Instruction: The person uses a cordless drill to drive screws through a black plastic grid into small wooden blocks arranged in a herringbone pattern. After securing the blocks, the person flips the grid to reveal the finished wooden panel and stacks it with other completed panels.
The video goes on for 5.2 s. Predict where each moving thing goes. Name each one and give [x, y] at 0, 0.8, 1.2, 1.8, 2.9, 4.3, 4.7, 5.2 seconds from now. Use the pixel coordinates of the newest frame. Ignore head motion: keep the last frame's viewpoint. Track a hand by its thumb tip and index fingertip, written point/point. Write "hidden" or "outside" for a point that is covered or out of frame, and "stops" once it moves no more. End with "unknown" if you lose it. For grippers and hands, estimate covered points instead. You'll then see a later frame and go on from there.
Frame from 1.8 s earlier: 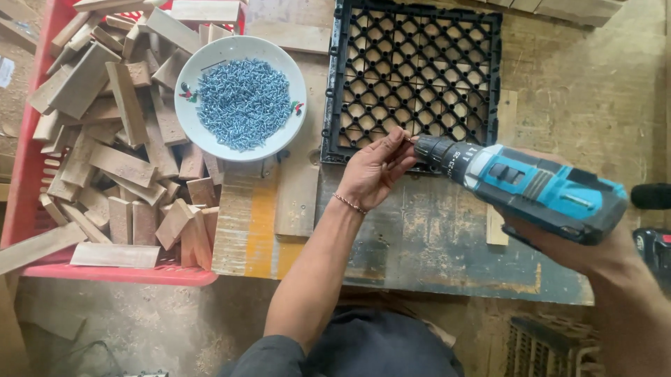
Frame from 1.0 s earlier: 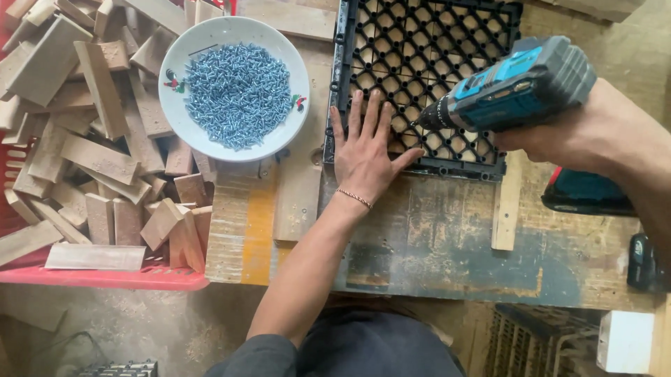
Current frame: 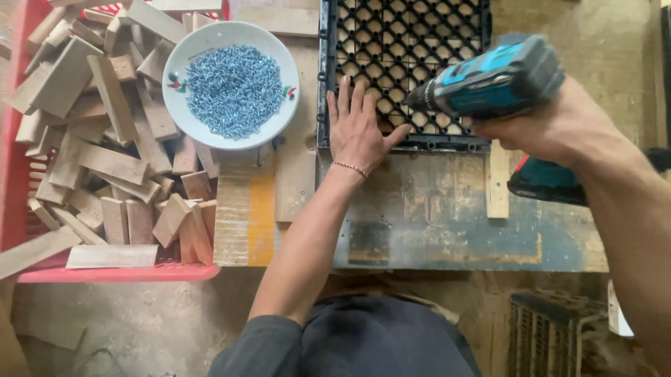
blue cordless drill: [495, 86] [571, 132] [542, 161] [525, 177] [481, 84] [461, 94] [556, 189] [572, 178]
small metal screw: hidden hidden hidden [391, 132] [380, 118] hidden hidden hidden
small metal screw: hidden hidden hidden hidden hidden hidden [417, 132] [433, 132]
left hand: [411, 127]/[376, 96] [254, 87]/[246, 94] [264, 84]/[256, 78] [378, 125]/[387, 129] [281, 88]/[267, 81] [272, 89]/[263, 89] [407, 126]/[416, 124] [432, 116]/[442, 147]
right hand: [473, 128]/[485, 111] [527, 161]/[542, 174] [502, 186]/[530, 145] [483, 201]/[499, 165] [463, 130]/[472, 117] [462, 141]/[461, 118] [504, 209]/[518, 217] [545, 210]/[555, 150]

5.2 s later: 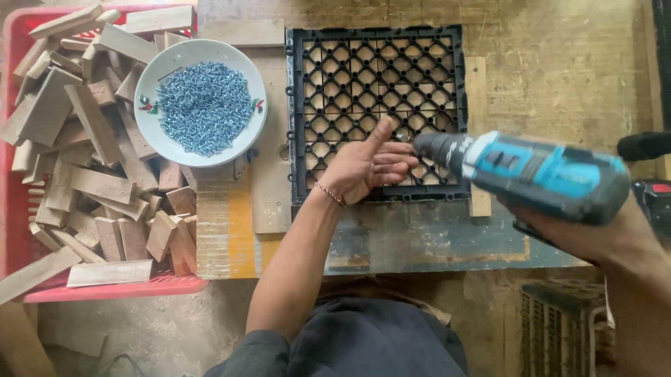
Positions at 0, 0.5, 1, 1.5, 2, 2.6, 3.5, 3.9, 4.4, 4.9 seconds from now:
blue cordless drill: [540, 176] [512, 100] [468, 86] [495, 121] [503, 133] [496, 133] [492, 129] [458, 95] [463, 126] [570, 194]
left hand: [389, 122]/[411, 150] [227, 114]/[202, 103] [230, 111]/[224, 115] [214, 105]/[210, 103] [324, 121]/[321, 119] [345, 134]/[347, 127] [344, 136]/[345, 129] [344, 136]/[346, 129] [355, 126]/[354, 117] [419, 128]/[428, 134]
right hand: [514, 210]/[522, 147] [485, 148]/[493, 142] [470, 153]/[463, 121] [476, 163]/[476, 109] [477, 167]/[476, 128] [475, 166]/[476, 121] [472, 162]/[490, 99] [457, 131]/[466, 94] [462, 164]/[460, 124] [517, 214]/[526, 212]

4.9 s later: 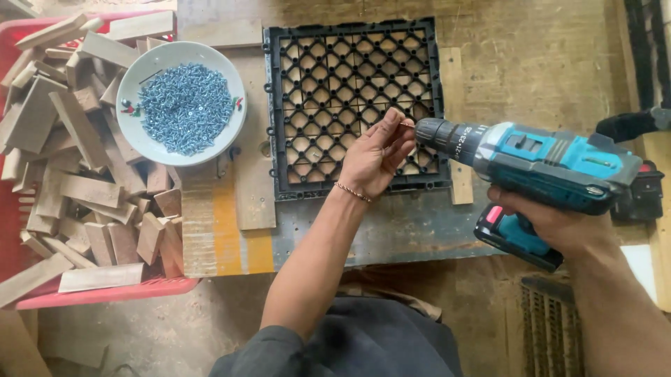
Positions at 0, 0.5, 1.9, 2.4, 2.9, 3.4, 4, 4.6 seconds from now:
blue cordless drill: [540, 170] [549, 177] [477, 60] [464, 70] [515, 84] [478, 167] [482, 136] [481, 126]
small metal screw: hidden hidden hidden hidden hidden [364, 117] [367, 110] [368, 91]
left hand: [393, 114]/[403, 119] [399, 122]/[411, 125] [307, 142]/[309, 128] [308, 145]/[310, 150] [321, 129]/[316, 133] [351, 109]/[360, 112] [356, 102]/[369, 108] [360, 96]/[371, 87]
right hand: [491, 192]/[500, 191] [500, 200]/[505, 169] [465, 102]/[468, 74] [468, 118]/[476, 88] [475, 120]/[494, 101] [448, 185]/[463, 168] [453, 162]/[480, 121] [442, 148]/[479, 112]

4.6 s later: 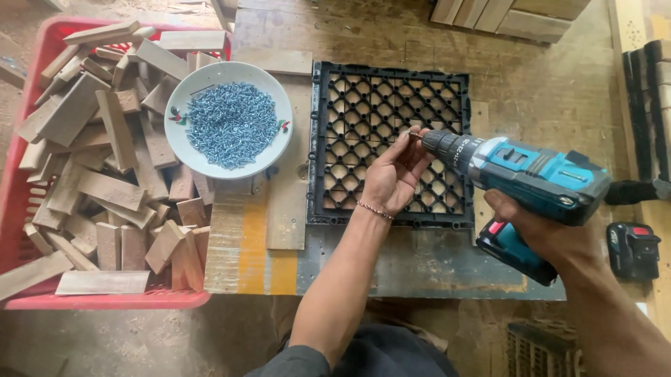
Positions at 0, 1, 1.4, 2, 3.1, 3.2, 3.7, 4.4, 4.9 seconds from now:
blue cordless drill: [526, 180] [498, 81] [487, 87] [503, 190] [509, 201] [508, 203] [503, 204] [496, 206] [497, 208]
small metal screw: hidden hidden hidden [388, 145] [402, 154] [401, 156] stops
left hand: [405, 136]/[416, 129] [260, 123]/[256, 126] [253, 117]/[247, 118] [375, 137]/[373, 139] [396, 144]/[397, 146] stops
right hand: [489, 196]/[521, 168] [465, 114]/[495, 125] [459, 120]/[487, 126] [473, 209]/[483, 187] [482, 222]/[494, 194] [482, 225]/[491, 198] [474, 225]/[486, 224] [471, 232]/[478, 203] [471, 230]/[482, 191]

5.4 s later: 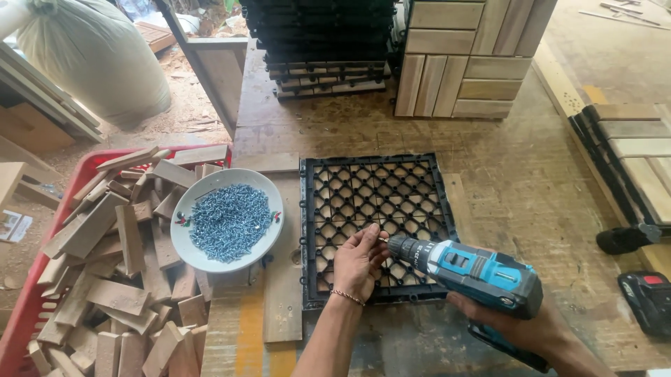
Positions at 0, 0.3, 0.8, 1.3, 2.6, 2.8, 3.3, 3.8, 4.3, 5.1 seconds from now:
blue cordless drill: [477, 275] [475, 277] [473, 277] [475, 277] [474, 279] [473, 279] [475, 280] [473, 266] [482, 178] [430, 131]
small metal screw: [380, 240] [379, 238] [379, 241] [379, 242] [379, 243] [379, 242] [378, 241] [376, 226] hidden hidden
left hand: [375, 227]/[376, 227] [375, 226]/[377, 229] [374, 227]/[377, 231] [375, 227]/[377, 230] [375, 229]/[376, 231] [375, 229]/[376, 231] [375, 229]/[377, 232] [366, 219]/[376, 219] [357, 219]/[353, 214] [244, 222]/[233, 221]
right hand: [459, 302]/[461, 262] [458, 302]/[461, 260] [456, 303]/[459, 270] [454, 305]/[455, 279] [454, 302]/[458, 282] [456, 304]/[456, 282] [455, 304]/[457, 280] [449, 287]/[457, 272] [450, 192]/[471, 213] [406, 157]/[431, 160]

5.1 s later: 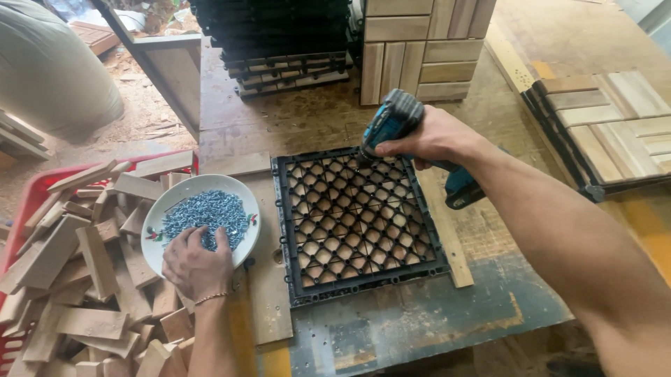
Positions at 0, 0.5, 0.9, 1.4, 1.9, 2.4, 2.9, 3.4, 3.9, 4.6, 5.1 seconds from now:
blue cordless drill: [394, 124] [374, 118] [378, 117] [378, 116] [372, 118] [366, 115] [367, 115] [366, 119] [365, 125] [420, 165] [423, 190]
left hand: [219, 230]/[207, 230] [220, 230]/[207, 231] [220, 231]/[207, 230] [220, 231]/[206, 230] [220, 230]/[212, 233] [218, 231]/[213, 234] [220, 231]/[213, 229] [224, 229]/[206, 226] [209, 230]/[206, 233] [311, 189]/[319, 190] [316, 186]/[327, 189]
right hand: [374, 151]/[398, 151] [364, 150]/[376, 137] [367, 152]/[379, 143] [368, 149]/[377, 140] [363, 152]/[376, 143] [357, 149]/[371, 142] [359, 150]/[370, 141] [362, 154]/[369, 146] [360, 159]/[374, 154] [402, 188]/[405, 180] [394, 210]/[417, 223]

